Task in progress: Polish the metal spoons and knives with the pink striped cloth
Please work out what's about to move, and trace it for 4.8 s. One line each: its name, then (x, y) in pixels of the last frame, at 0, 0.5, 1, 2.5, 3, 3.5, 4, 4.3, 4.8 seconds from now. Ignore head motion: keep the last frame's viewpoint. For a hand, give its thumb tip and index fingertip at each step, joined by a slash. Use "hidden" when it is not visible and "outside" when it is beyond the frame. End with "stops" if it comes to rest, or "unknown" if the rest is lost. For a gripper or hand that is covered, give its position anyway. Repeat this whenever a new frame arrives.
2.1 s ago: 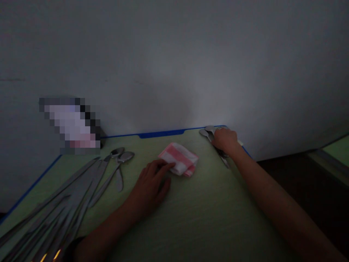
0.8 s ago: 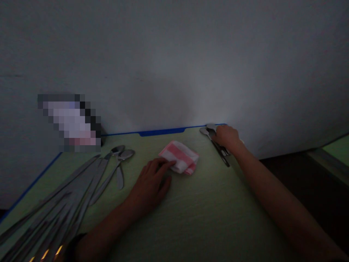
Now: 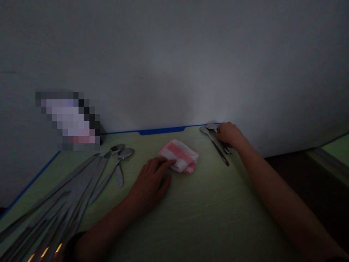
short metal spoon: (223, 143) (222, 143) (221, 143) (222, 143) (220, 143) (209, 145) (205, 146) stops
right hand: (217, 135)/(219, 133) (217, 133)/(221, 131) (218, 133)/(221, 131) (217, 133)/(220, 131) (216, 133)/(221, 130) (204, 138)/(208, 136) (215, 135)/(222, 134) (217, 140)/(222, 140) (221, 140)/(222, 137)

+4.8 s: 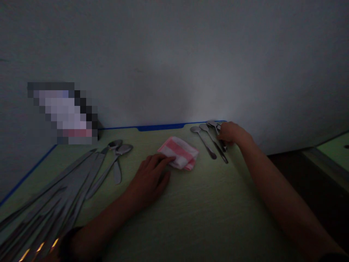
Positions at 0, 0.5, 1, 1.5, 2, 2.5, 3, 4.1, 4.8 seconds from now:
short metal spoon: (204, 143) (204, 143) (207, 143) (212, 139) (215, 138) stops
right hand: (221, 137)/(221, 135) (218, 137)/(219, 132) (204, 137)/(206, 136) (207, 136)/(211, 140) (211, 132)/(215, 134) (212, 135)/(214, 133) (209, 134)/(210, 133) stops

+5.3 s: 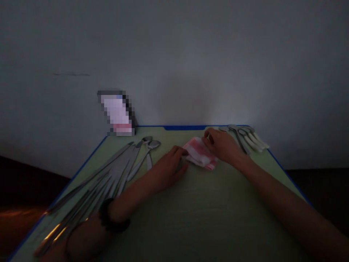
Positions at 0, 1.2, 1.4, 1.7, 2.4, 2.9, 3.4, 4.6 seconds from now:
pink and white striped cloth: (200, 153) (202, 145) (197, 141) (197, 142) (192, 151) (198, 141) (196, 141) (196, 145)
long metal spoon: (142, 161) (177, 164) (174, 155) (176, 158) (187, 172) (187, 160) (187, 162) (190, 166)
left hand: (186, 165)/(190, 156) (178, 163)/(181, 167) (175, 161)/(180, 157) (176, 162)/(178, 155) (189, 177)/(190, 178) (184, 171)/(185, 178) (185, 172)/(185, 179) (188, 177)/(187, 178)
right hand: (206, 139)/(206, 138) (214, 139)/(209, 139) (213, 138)/(209, 133) (211, 141)/(204, 136) (194, 155)/(189, 152) (204, 141)/(200, 139) (208, 137)/(201, 135) (206, 138)/(200, 139)

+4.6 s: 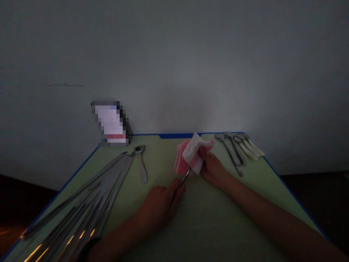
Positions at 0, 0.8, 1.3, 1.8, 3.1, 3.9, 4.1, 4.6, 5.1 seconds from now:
pink and white striped cloth: (191, 154) (189, 156) (194, 154) (192, 155) (184, 164) (200, 145) (195, 150) (197, 147) (193, 152)
long metal spoon: (185, 176) (182, 175) (182, 173) (183, 177) (183, 169) (186, 172) (184, 174) (188, 176) (188, 177)
left hand: (183, 189)/(183, 190) (181, 185)/(184, 187) (179, 182)/(180, 191) (181, 186)/(181, 194) (181, 181)/(185, 182) (181, 183)/(181, 193) (181, 184)/(180, 196) (184, 193)/(185, 202) (186, 190)/(181, 202)
right hand: (201, 147)/(195, 148) (199, 151)/(195, 162) (196, 157)/(195, 148) (201, 146)/(195, 147) (194, 156)/(188, 164) (214, 138)/(204, 135) (201, 148)/(196, 143) (202, 146)/(196, 147) (199, 150)/(196, 161)

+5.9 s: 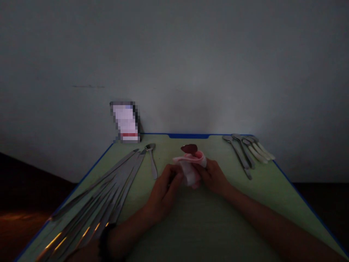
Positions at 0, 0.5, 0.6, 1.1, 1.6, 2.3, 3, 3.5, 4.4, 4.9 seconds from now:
pink and white striped cloth: (191, 167) (210, 183) (210, 186) (216, 194) (225, 192) (211, 187) (208, 190) (222, 194) (217, 192) (209, 210)
long metal spoon: (190, 159) (198, 172) (197, 173) (199, 179) (203, 177) (198, 176) (195, 175) (200, 176) (198, 190) (201, 183)
left hand: (180, 176)/(181, 178) (183, 173)/(182, 176) (187, 177)/(187, 179) (187, 177)/(187, 191) (187, 177)/(182, 196) (186, 176)/(185, 193) (184, 176)/(185, 191) (184, 176)/(184, 193) (193, 197)/(188, 195) (186, 194)/(190, 191)
right hand: (196, 166)/(189, 164) (209, 177)/(210, 182) (210, 180)/(210, 185) (215, 188)/(220, 194) (214, 184)/(220, 190) (207, 176)/(206, 179) (205, 178)/(204, 183) (215, 181)/(216, 185) (207, 186)/(211, 189) (197, 194)/(201, 198)

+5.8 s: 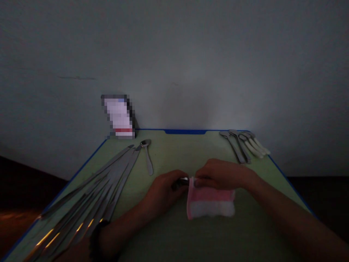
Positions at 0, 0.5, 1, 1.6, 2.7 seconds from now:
pink and white striped cloth: (210, 199) (233, 175) (232, 171) (216, 196) (207, 211)
long metal spoon: (193, 181) (203, 169) (205, 166) (194, 184) (191, 180)
left hand: (188, 187)/(189, 182) (186, 175)/(191, 174) (187, 179)/(189, 169) (193, 197)/(193, 180) (178, 163)/(177, 166)
right hand: (200, 183)/(206, 186) (220, 164)/(222, 169) (225, 163)/(218, 164) (201, 183)/(209, 188) (202, 199)/(209, 197)

